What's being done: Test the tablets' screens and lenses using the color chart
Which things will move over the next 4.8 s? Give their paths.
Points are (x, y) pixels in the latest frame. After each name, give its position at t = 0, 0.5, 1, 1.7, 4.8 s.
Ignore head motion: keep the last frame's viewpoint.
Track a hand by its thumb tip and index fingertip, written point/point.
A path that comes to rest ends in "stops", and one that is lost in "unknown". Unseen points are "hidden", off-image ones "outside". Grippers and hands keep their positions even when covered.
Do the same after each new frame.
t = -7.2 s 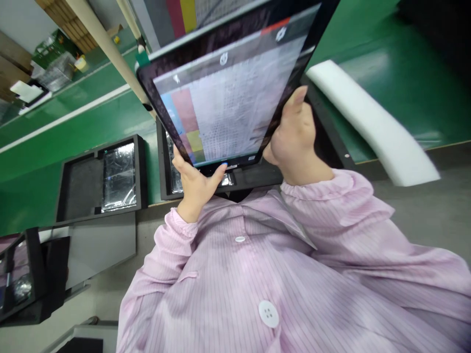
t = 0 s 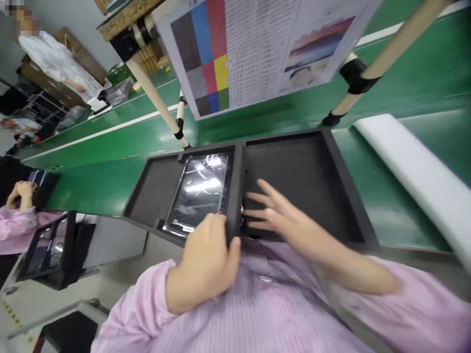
black tablet with green tab: (200, 192) (278, 179) (293, 184) (301, 186) (293, 189)
black foam tray: (183, 192) (254, 184) (258, 188) (262, 201) (262, 201)
left hand: (231, 235)/(227, 224) (215, 230)/(216, 213) (241, 236)/(238, 216) (255, 154)/(261, 145) (256, 153)/(260, 146)

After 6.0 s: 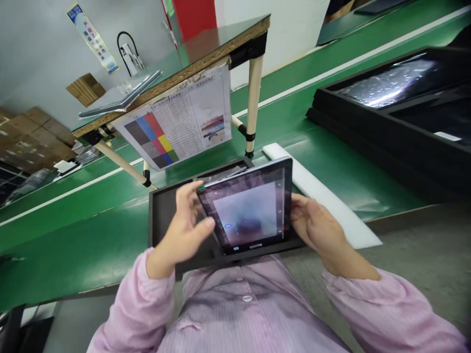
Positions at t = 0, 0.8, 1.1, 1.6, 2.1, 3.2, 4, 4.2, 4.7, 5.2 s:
black tablet with green tab: (247, 208) (199, 200) (199, 201) (206, 201) (204, 199) stops
left hand: (213, 217)/(198, 187) (200, 241)/(156, 225) (205, 244)/(158, 228) (204, 239)/(163, 224) (204, 237)/(164, 222) (204, 236)/(163, 223) stops
right hand: (301, 198)/(274, 200) (230, 207)/(221, 211) (229, 209)/(218, 208) (229, 208)/(218, 205) (229, 207)/(218, 204) (225, 207)/(216, 202) (233, 205)/(215, 201) stops

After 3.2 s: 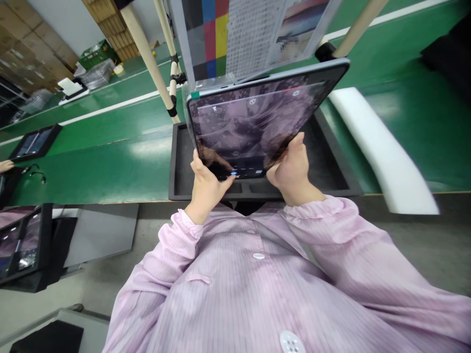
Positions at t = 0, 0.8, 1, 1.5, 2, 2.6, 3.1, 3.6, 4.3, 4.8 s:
black tablet with green tab: (254, 126) (255, 127) (253, 126) (255, 125) (254, 125) (252, 125) (254, 122) (255, 119) (253, 121) (236, 130)
left hand: (232, 175)/(196, 149) (233, 174)/(193, 151) (233, 174)/(193, 151) (233, 173)/(192, 151) (234, 173)/(192, 151) (233, 173)/(191, 151) (234, 172)/(192, 150) (233, 171)/(192, 150) (233, 172)/(191, 149) (187, 153)/(184, 139)
right hand: (297, 131)/(269, 134) (305, 132)/(267, 134) (304, 132)/(269, 133) (305, 132)/(269, 134) (306, 132)/(269, 135) (303, 132)/(270, 135) (305, 131)/(267, 132) (304, 131)/(268, 130) (304, 130)/(268, 137) (319, 102)/(258, 130)

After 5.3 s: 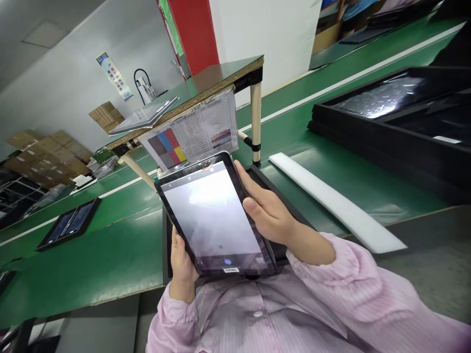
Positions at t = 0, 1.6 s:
black tablet with green tab: (215, 218) (225, 211)
left hand: (176, 233)/(175, 217) (192, 226)/(192, 215)
right hand: (241, 198)/(236, 162) (240, 182)/(254, 152)

